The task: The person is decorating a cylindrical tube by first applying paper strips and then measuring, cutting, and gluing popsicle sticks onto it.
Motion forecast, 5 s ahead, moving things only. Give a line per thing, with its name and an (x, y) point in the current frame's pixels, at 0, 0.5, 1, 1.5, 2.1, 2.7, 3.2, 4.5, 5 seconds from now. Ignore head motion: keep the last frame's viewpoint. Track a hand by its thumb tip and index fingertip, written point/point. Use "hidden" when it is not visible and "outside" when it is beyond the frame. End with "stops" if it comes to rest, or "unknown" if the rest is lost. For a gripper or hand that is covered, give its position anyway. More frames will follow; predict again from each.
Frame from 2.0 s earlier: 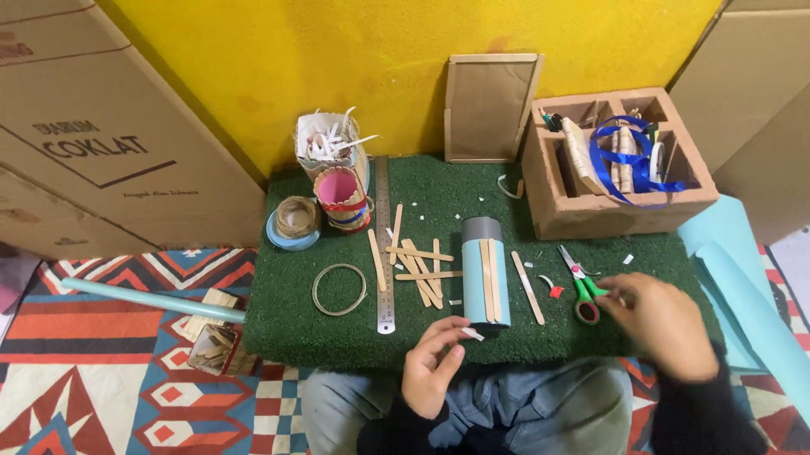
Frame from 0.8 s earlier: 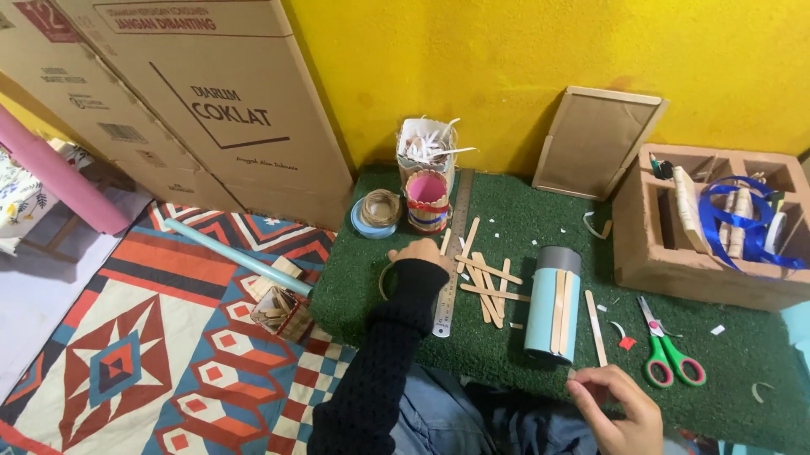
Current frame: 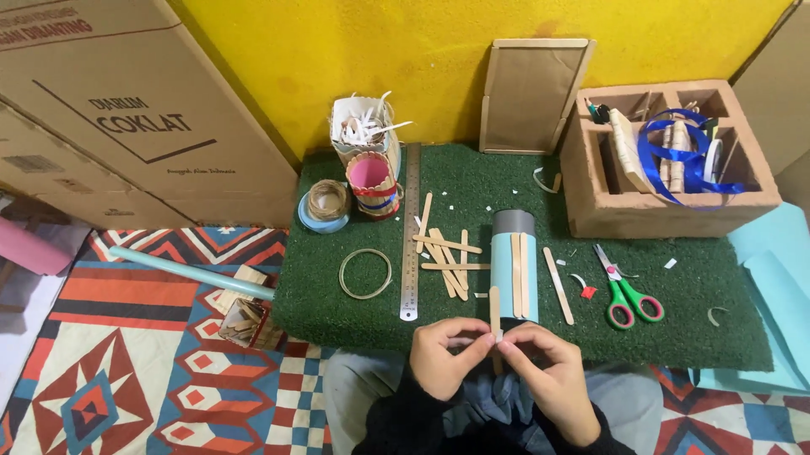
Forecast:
wooden popsicle stick: (496, 329) (495, 339) (492, 343) (489, 340) (489, 336) (491, 334) (496, 328) (444, 325) (464, 327)
left hand: (489, 343)/(489, 331) (488, 346)/(495, 333) (487, 357)/(488, 342) (487, 353)/(486, 338) (489, 350)/(483, 343) (488, 350)/(485, 342) (491, 356)/(486, 339) (446, 332)/(449, 320) (469, 327)/(475, 322)
right hand: (505, 352)/(501, 347) (509, 352)/(503, 349) (501, 360)/(496, 357) (500, 353)/(496, 350) (497, 346)/(492, 345) (496, 346)/(496, 352) (496, 340)/(499, 350) (472, 359)/(467, 341) (483, 365)/(478, 350)

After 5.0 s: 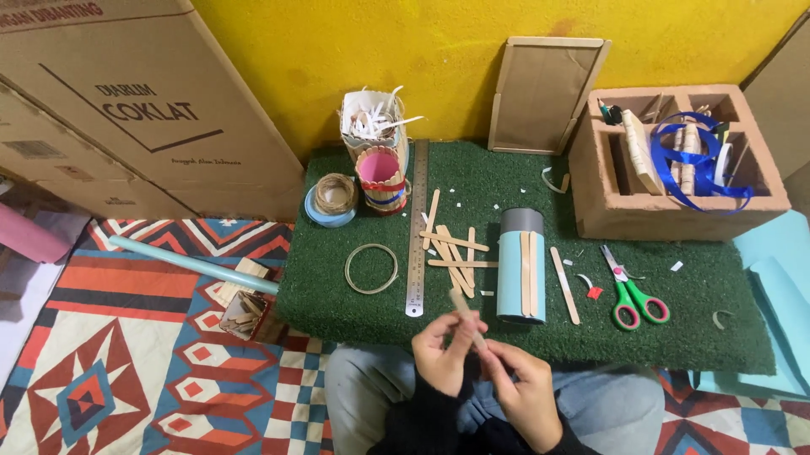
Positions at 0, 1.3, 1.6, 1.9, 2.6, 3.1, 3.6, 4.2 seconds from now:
wooden popsicle stick: (470, 322) (597, 266) stops
wooden popsicle stick: (564, 286) (553, 284) (574, 263) (496, 337) (493, 364) stops
left hand: (473, 323)/(479, 318) (465, 342)/(465, 317) (474, 344)/(478, 325) (509, 352)/(514, 331) (507, 372)/(507, 355) (509, 376)/(508, 358) (507, 373)/(507, 358) (505, 371)/(502, 352)
right hand: (486, 361)/(481, 346) (566, 308)/(574, 312) (591, 298)/(589, 293) (533, 360)/(539, 353) (564, 434)/(597, 402) stops

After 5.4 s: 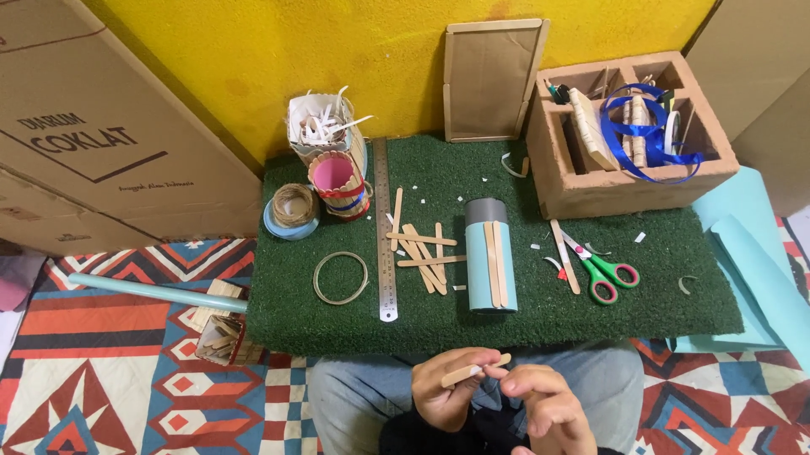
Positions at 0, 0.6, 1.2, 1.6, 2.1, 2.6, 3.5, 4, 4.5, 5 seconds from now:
wooden popsicle stick: (475, 370) (474, 370) (478, 356) (491, 371) (495, 379) (495, 378) (495, 374) (493, 369) (480, 346) (454, 330)
left hand: (488, 374)/(488, 359) (487, 375)/(487, 358) (490, 378)/(493, 356) (500, 392)/(505, 383) (503, 399)/(503, 385) (504, 399)/(506, 377) (495, 391)/(498, 376) (496, 387)/(498, 369) (478, 360)/(486, 341) (450, 329)/(459, 310)
right hand: (512, 444)/(533, 427) (509, 443)/(532, 428) (501, 388)/(514, 379) (496, 386)/(518, 397) (499, 392)/(531, 411) (501, 395)/(527, 410) (499, 387)/(529, 388) (498, 381)/(523, 377) (496, 385)/(519, 388) (554, 276)/(549, 266)

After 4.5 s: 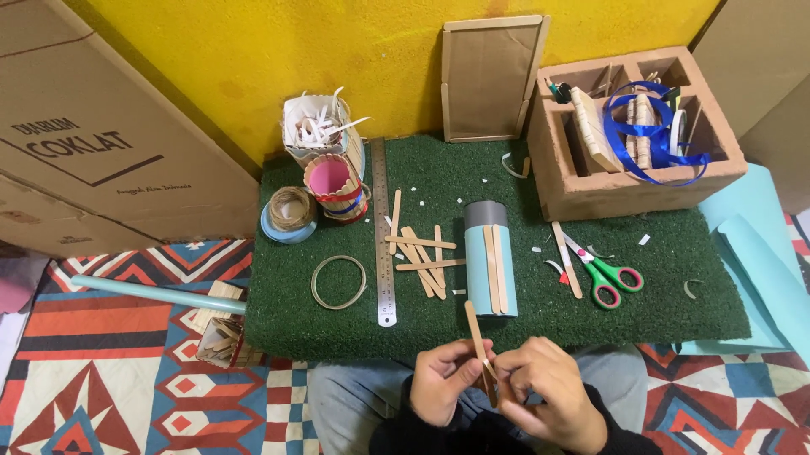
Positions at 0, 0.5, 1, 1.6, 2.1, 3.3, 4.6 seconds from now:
wooden popsicle stick: (481, 351) (456, 334) (493, 339) (553, 284) (498, 267) (489, 267) (490, 269)
left hand: (480, 365)/(488, 345) (451, 332)/(461, 313) (489, 337)/(503, 316) (492, 289)/(473, 248) (484, 280)/(484, 248) (496, 289)/(485, 249) (495, 289)/(471, 243)
right hand: (497, 392)/(521, 396) (557, 277)/(552, 267) (538, 293)/(524, 273) (568, 237)/(559, 225) (509, 233)/(507, 222) (491, 234)/(490, 228) (487, 240)/(500, 231)

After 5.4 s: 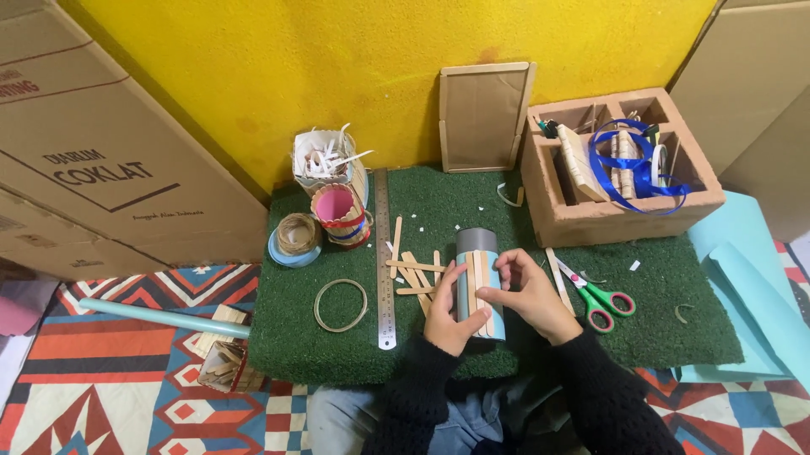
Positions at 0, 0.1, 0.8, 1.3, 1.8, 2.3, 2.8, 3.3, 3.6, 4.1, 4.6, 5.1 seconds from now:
wooden popsicle stick: (561, 283) (561, 283) (561, 283) (561, 283) (561, 283) (552, 287) (571, 285) (468, 396) (459, 401) (464, 408) (469, 410) (474, 412)
small white tape strip: hidden hidden hidden (560, 288) (560, 288) (533, 323) (504, 359) (474, 397) (468, 399) hidden hidden hidden
left hand: (491, 309)/(467, 265) (491, 308)/(467, 265) (492, 309)/(468, 266) (482, 316)/(464, 269) (485, 314)/(480, 290) (482, 310)/(476, 292) (440, 358)/(441, 345) (477, 407)/(486, 395) (475, 418)/(480, 400) (481, 435)/(480, 416) (483, 441)/(485, 422) (487, 435)/(486, 425)
right hand: (482, 291)/(497, 271) (484, 289)/(497, 271) (499, 304)/(496, 284) (605, 219)/(638, 218) (602, 290)/(576, 284) (561, 302)/(567, 306) (582, 317)/(584, 289) (495, 425)/(507, 418) (490, 422)/(504, 421) (479, 427)/(498, 438) (487, 422)/(511, 419) (482, 421)/(499, 409)

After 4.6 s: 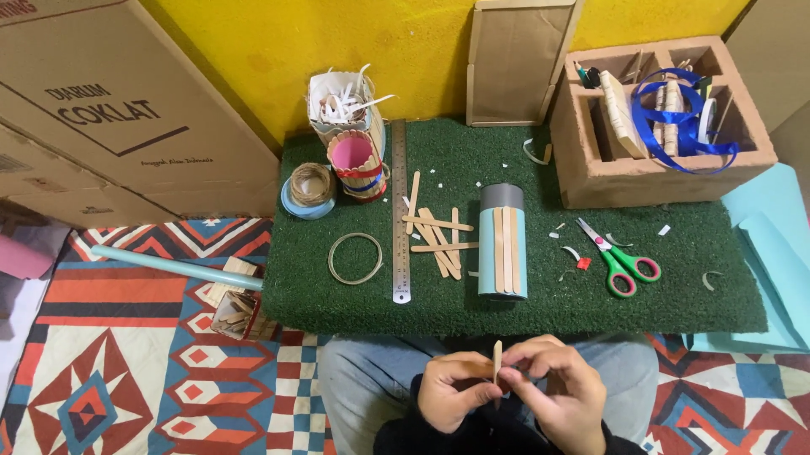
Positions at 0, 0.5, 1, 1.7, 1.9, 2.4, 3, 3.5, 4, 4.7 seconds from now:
left hand: (502, 396)/(504, 378) (507, 390)/(505, 380) (506, 392)/(506, 379) (504, 389)/(507, 374) (505, 389)/(506, 371) (506, 388)/(507, 371) (501, 381)/(499, 364) (498, 379)/(497, 358) (497, 381)/(498, 367) (504, 383)/(504, 366)
right hand: (507, 378)/(534, 376) (501, 377)/(520, 366) (504, 376)/(523, 374) (509, 372)/(521, 369) (505, 375)/(522, 374) (504, 374)/(521, 375) (507, 373)/(535, 361) (507, 373)/(533, 365) (517, 372)/(550, 360) (509, 378)/(548, 352)

